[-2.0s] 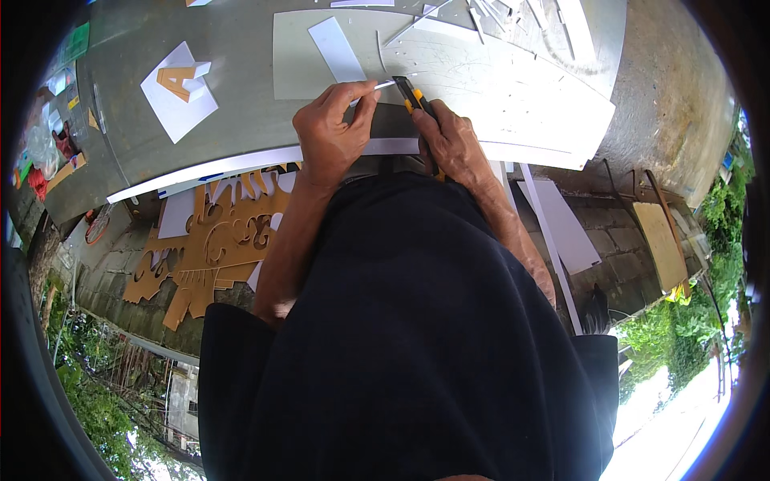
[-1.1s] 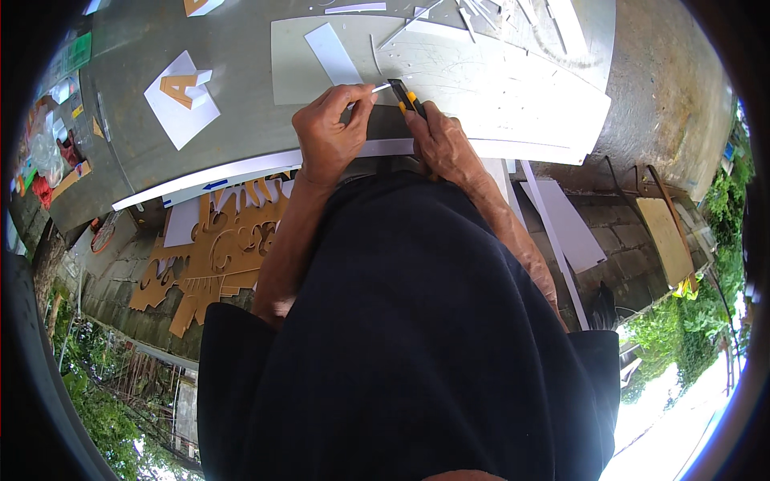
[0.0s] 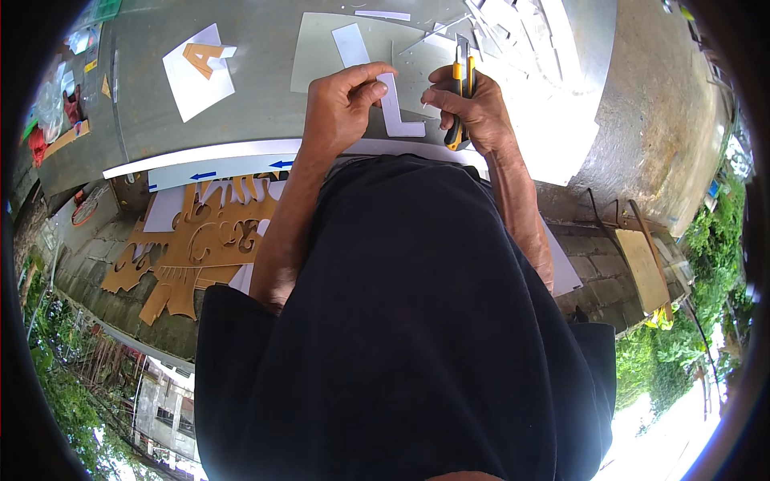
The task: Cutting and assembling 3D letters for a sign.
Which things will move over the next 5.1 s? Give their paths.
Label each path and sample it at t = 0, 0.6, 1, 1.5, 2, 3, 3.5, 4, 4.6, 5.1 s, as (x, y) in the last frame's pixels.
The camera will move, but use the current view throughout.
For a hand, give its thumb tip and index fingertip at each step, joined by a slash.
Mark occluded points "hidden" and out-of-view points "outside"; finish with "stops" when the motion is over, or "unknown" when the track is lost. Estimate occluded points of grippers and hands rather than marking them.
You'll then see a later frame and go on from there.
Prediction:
yellow and black utility knife: (462, 91) (441, 108) (445, 106) (479, 97) (461, 70) (458, 58) (464, 113) (453, 125) stops
white L-shaped foam letter: (392, 113) (399, 119) (398, 116) (411, 85) (415, 93) (403, 97) stops
white rectangular strip: (351, 47) (351, 47) (351, 47) (351, 47) (351, 47) (341, 67) (410, 79) (421, 78) stops
left hand: (382, 87)/(392, 70) (391, 88)/(406, 74) (391, 82)/(400, 71) (384, 70)/(385, 64) (401, 105)/(391, 90) (346, 82)/(333, 88) (412, 95)/(400, 94) (419, 94)/(422, 60) (428, 107)/(424, 63) (426, 105)/(423, 62)
right hand: (425, 97)/(431, 85) (407, 126)/(409, 111) (409, 120)/(410, 103) (449, 89)/(450, 79) (437, 74)/(447, 68) (435, 52)/(444, 52) (437, 115)/(455, 110) (428, 120)/(445, 117) (432, 114)/(441, 122) (437, 112)/(441, 125)

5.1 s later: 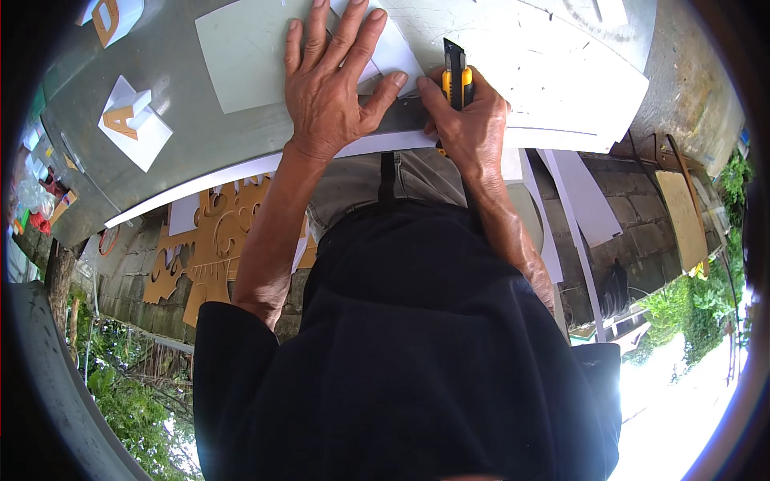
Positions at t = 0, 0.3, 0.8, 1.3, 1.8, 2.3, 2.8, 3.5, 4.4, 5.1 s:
yellow and black utility knife: (456, 89) (455, 89) (453, 88) (464, 87) (473, 78) (471, 77) (464, 74) (426, 57) (430, 79) (451, 118)
right hand: (423, 80)/(435, 94) (422, 82)/(432, 92) (420, 82)/(432, 94) (435, 91)/(453, 77) (461, 83)/(462, 74) (459, 84)/(461, 71) (449, 87)/(457, 69) (421, 81)/(440, 78) (438, 113)/(444, 107) (458, 146)/(466, 142)

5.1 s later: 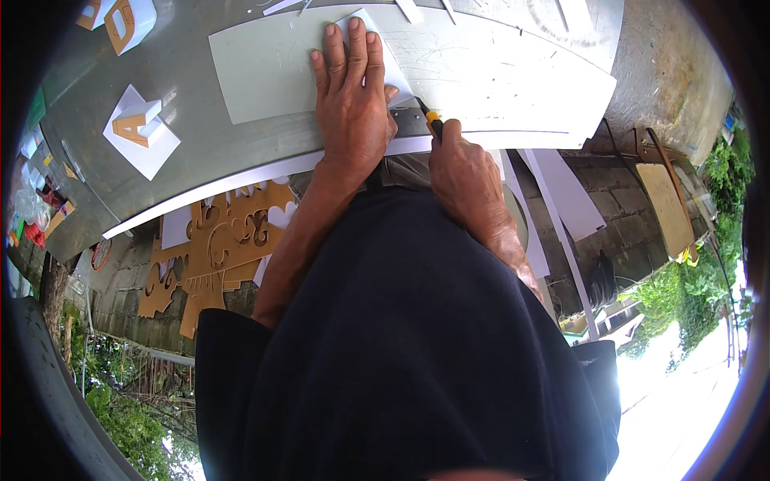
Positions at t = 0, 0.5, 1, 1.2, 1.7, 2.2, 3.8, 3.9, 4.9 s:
yellow and black utility knife: (437, 126) (417, 74) (415, 74) (416, 80) (442, 101) (414, 69) (455, 63) (454, 62) (423, 50)
white L-shaped foam letter: (364, 86) (364, 86) (364, 86) (364, 86) (364, 86) (364, 86) (364, 86) (364, 86) (387, 101)
white rectangular strip: (387, 59) (387, 59) (387, 59) (387, 59) (387, 59) (387, 59) (357, 61) (357, 62) (343, 58)
right hand: (443, 151)/(451, 147) (413, 95)/(429, 94) (411, 91)/(427, 89) (418, 104)/(433, 106) (437, 117)/(452, 116) (412, 85)/(429, 84) (424, 80)/(440, 78) (421, 77)/(435, 74) (389, 91)/(394, 72)

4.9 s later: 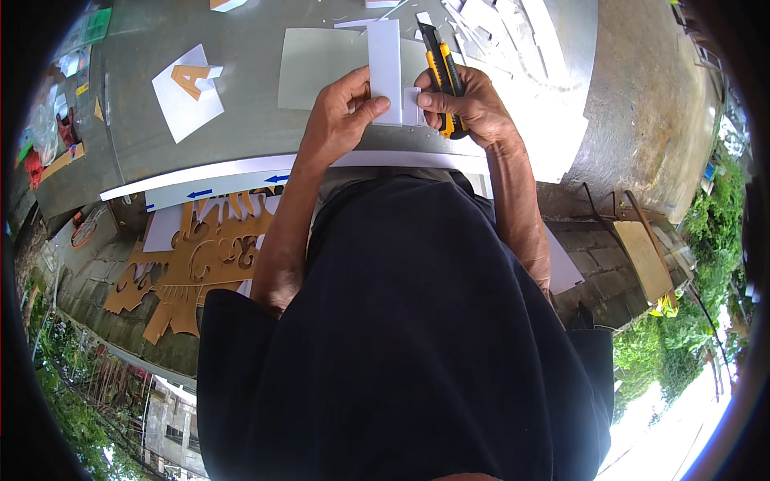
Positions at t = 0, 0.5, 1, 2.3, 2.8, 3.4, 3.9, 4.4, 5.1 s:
yellow and black utility knife: (443, 76) (467, 53) (443, 96) (386, 83) (444, 69) (372, 89) (372, 97) (372, 91) (370, 106)
white L-shaped foam letter: (410, 111) (402, 100) (344, 74) (313, 77) (334, 74) (317, 84) (320, 90) (331, 91) (321, 91)
white rectangular strip: (385, 72) (381, 58) (338, 39) (348, 71) (413, 42) (338, 77) (335, 79) (343, 76) (335, 79)
left hand: (388, 102)/(388, 72) (380, 90)/(382, 59) (322, 63)/(322, 36) (352, 91)/(344, 75) (343, 82)/(336, 66) (314, 89)/(305, 68) (337, 94)/(315, 71) (341, 93)/(326, 66) (335, 99)/(313, 66)
right hand: (415, 100)/(418, 90) (446, 70)/(446, 60) (430, 91)/(437, 108) (364, 116)/(392, 92) (414, 88)/(440, 78) (363, 105)/(371, 76) (363, 110)/(368, 81) (365, 105)/(367, 76) (361, 116)/(367, 84)

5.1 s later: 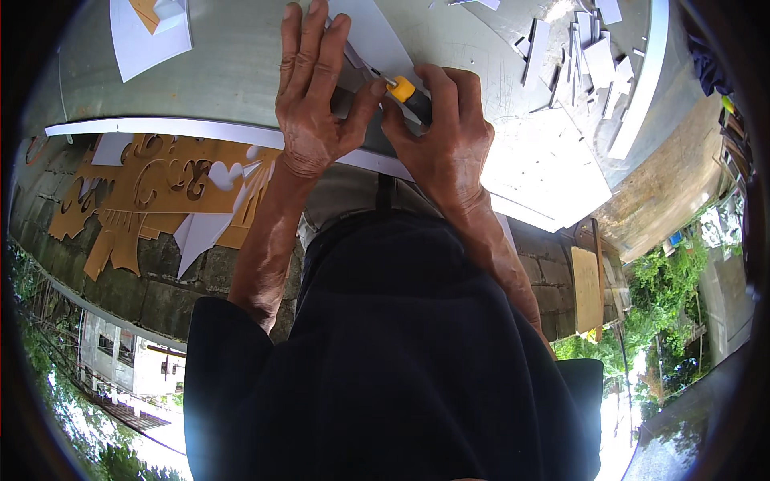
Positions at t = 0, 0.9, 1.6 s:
yellow and black utility knife: (411, 99) (398, 95) (398, 86)
left hand: (367, 71)/(357, 16) (368, 74)/(370, 25) (360, 73)/(373, 32)

